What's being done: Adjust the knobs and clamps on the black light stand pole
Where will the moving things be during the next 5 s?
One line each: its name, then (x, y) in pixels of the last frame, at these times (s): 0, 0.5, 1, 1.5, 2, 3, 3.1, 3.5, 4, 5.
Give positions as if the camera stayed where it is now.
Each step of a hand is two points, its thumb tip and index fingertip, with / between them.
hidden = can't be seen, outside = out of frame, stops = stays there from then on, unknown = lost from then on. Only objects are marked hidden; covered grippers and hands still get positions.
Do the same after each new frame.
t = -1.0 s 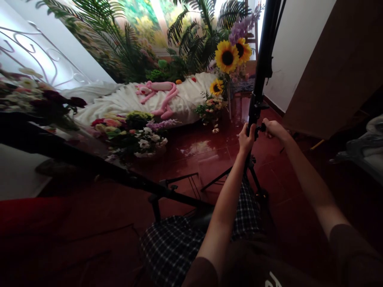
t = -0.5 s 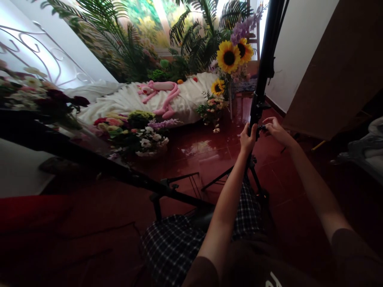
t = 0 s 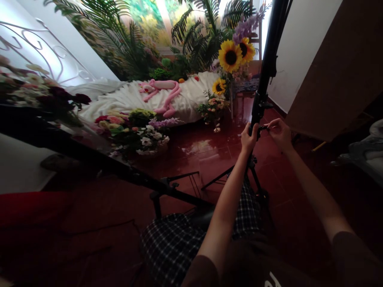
right hand: (267, 128)/(269, 126) (245, 116)/(251, 123) (245, 77)/(251, 92) (254, 123)/(258, 107) (266, 126)/(263, 123) (264, 130)/(260, 133) (261, 132)/(260, 135) (265, 120)/(264, 135) (263, 124)/(265, 124) (267, 127)/(262, 129)

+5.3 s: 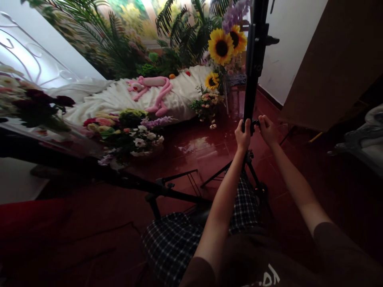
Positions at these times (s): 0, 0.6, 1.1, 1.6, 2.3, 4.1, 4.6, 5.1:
black light stand pole: (249, 108) (248, 115) (195, 164) stops
black light stand pole: (99, 173) (99, 173) (86, 161) (101, 160) (99, 160) (101, 164) (92, 167) (102, 159)
left hand: (249, 120)/(251, 127) (96, 187)/(116, 189) (92, 178)/(119, 168) (91, 179)/(129, 174) (100, 178)/(129, 178) (91, 182)/(131, 178) (87, 185)/(131, 178) (95, 179)/(130, 178)
right hand: (261, 115)/(261, 125) (249, 114)/(248, 121) (200, 130)/(205, 139) (127, 164)/(145, 169) (127, 175)/(131, 196) (59, 188)/(88, 175) outside/(18, 142) (67, 186)/(90, 170)

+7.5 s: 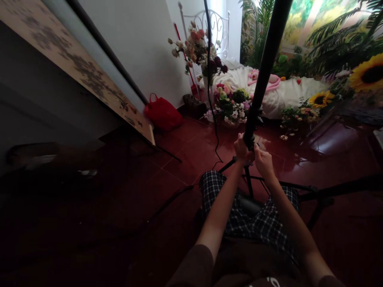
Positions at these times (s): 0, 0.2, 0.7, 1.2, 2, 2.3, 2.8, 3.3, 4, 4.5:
black light stand pole: (362, 184) (362, 184) (362, 184) outside outside outside outside outside outside outside
black light stand pole: (251, 126) (260, 121) stops
right hand: (255, 144)/(246, 160) (261, 155)/(253, 167) (308, 195)/(297, 202) (359, 216)/(335, 221) outside outside outside outside outside outside

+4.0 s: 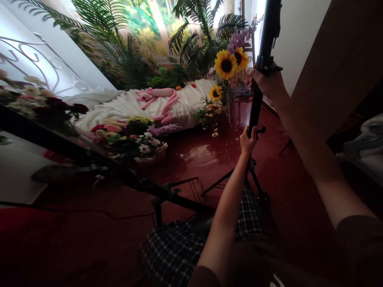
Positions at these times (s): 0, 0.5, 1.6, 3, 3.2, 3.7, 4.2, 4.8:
black light stand pole: (255, 113) (255, 115) (254, 119) stops
left hand: (256, 126)/(256, 132) (261, 131)/(254, 131) (262, 132)/(254, 133) (262, 132)/(254, 134) (262, 132)/(254, 134) (261, 133)/(254, 133) (261, 132)/(254, 134) (257, 137)/(252, 134)
right hand: (243, 66)/(253, 68) (241, 106)/(248, 109) (268, 135)/(262, 128) (259, 125)/(262, 125) (262, 125)/(260, 126) (264, 131)/(258, 130) (264, 126)/(262, 133) (263, 123)/(264, 132)

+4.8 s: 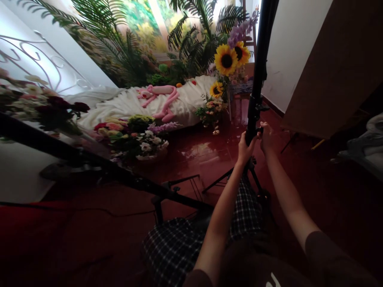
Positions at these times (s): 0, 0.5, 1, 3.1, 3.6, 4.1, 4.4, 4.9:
black light stand pole: (253, 120) (252, 126) (234, 156) stops
black light stand pole: (108, 166) (108, 166) (108, 166) (98, 179) (106, 171) (108, 166) (102, 176) (101, 176)
left hand: (257, 136)/(251, 132) (197, 167)/(203, 170) (118, 185)/(116, 181) unknown
right hand: (262, 121)/(263, 130) (264, 123)/(263, 129) (248, 133)/(250, 136) (120, 196)/(151, 193) (104, 194)/(114, 179) (66, 184)/(88, 179) (28, 163)/(51, 167) (38, 178)/(59, 164)

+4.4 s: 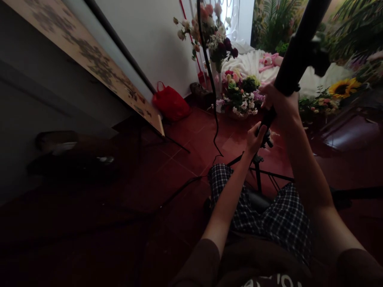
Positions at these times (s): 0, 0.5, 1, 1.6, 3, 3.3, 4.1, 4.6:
right hand: (259, 84)/(265, 95) (261, 98)/(267, 95) (264, 150)/(269, 140) (274, 141)/(274, 143) (265, 139)/(273, 155) (266, 138)/(275, 155) (266, 141)/(279, 153) (271, 140)/(274, 157)

